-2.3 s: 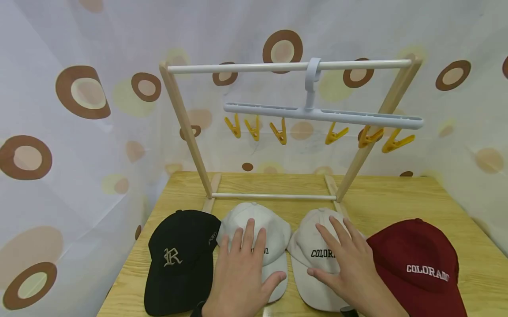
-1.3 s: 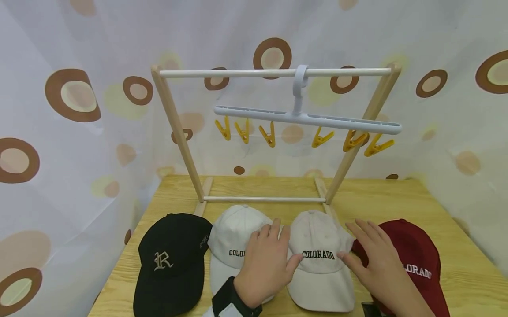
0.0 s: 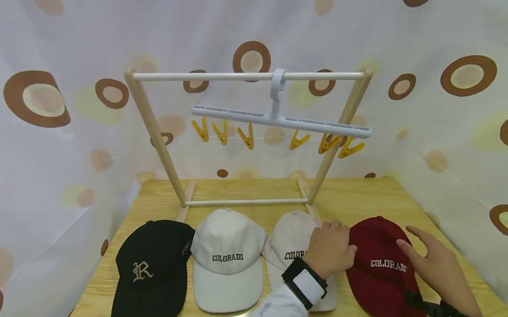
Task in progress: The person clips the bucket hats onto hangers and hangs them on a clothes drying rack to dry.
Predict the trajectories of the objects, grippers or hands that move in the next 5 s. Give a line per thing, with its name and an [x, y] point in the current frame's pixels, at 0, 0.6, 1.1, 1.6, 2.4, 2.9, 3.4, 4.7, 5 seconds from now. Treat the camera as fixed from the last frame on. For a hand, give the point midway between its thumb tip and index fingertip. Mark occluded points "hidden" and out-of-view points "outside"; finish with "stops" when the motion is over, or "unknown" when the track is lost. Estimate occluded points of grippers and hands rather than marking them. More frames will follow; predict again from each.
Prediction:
dark red Colorado cap: [383, 264] [383, 264] [387, 259] [390, 262] [394, 245] [385, 252] [364, 246] [293, 267] hidden
left hand: [351, 237] [356, 232] [358, 234] [361, 233] [378, 217] [384, 226] [374, 226] [334, 225] [333, 217]
right hand: [401, 229] [402, 226] [401, 222] [400, 226] [406, 216] [401, 220] [394, 218] [355, 223] [355, 209]

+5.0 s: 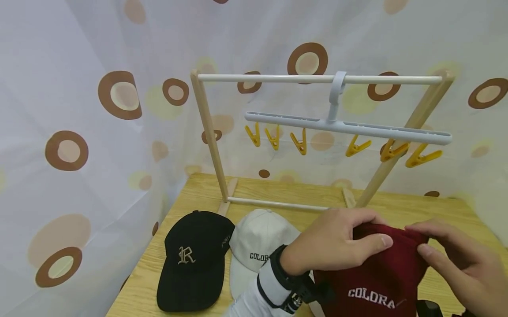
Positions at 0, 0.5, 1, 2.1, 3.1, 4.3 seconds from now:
dark red Colorado cap: [373, 276] [345, 249] [332, 251] [330, 212] [368, 228] [369, 228]
pale blue hanger with yellow clips: [332, 125] [332, 125] [332, 125] [329, 127] [320, 128] [318, 128]
left hand: [388, 234] [361, 207] [347, 209] [356, 176] [377, 184] [379, 178]
right hand: [414, 229] [427, 169] [423, 156] [420, 145] [407, 156] [400, 160]

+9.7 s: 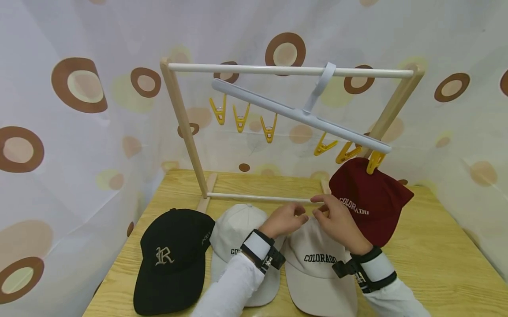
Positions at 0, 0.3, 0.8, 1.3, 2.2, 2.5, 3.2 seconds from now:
beige Colorado cap: [319, 264] [319, 264] [321, 264] [322, 266] [316, 268] [312, 270] [309, 268]
left hand: [310, 211] [308, 213] [311, 214] [316, 213] [326, 217] [322, 223] [318, 230]
right hand: [317, 203] [318, 208] [319, 217] [320, 215] [329, 222] [334, 229] [321, 230]

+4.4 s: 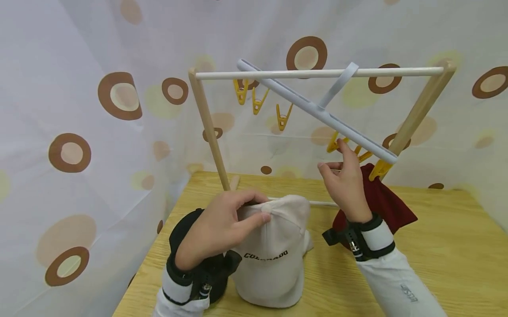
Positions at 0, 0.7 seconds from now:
beige Colorado cap: [271, 253] [282, 197]
left hand: [276, 211] [289, 158]

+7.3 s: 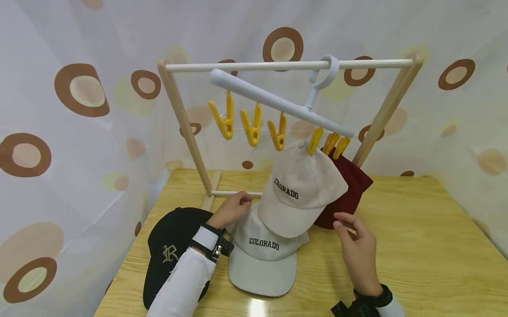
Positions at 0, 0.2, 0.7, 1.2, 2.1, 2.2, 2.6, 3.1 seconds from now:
white Colorado cap: [264, 250] [264, 250] [264, 250] [263, 256] [264, 271] [264, 271] [261, 276] [261, 280]
left hand: [258, 199] [257, 199] [258, 201] [258, 205] [262, 221] [263, 221] [269, 223] [276, 230]
right hand: [337, 214] [326, 219] [304, 221] [299, 226] [292, 235] [291, 235] [288, 237] [284, 241]

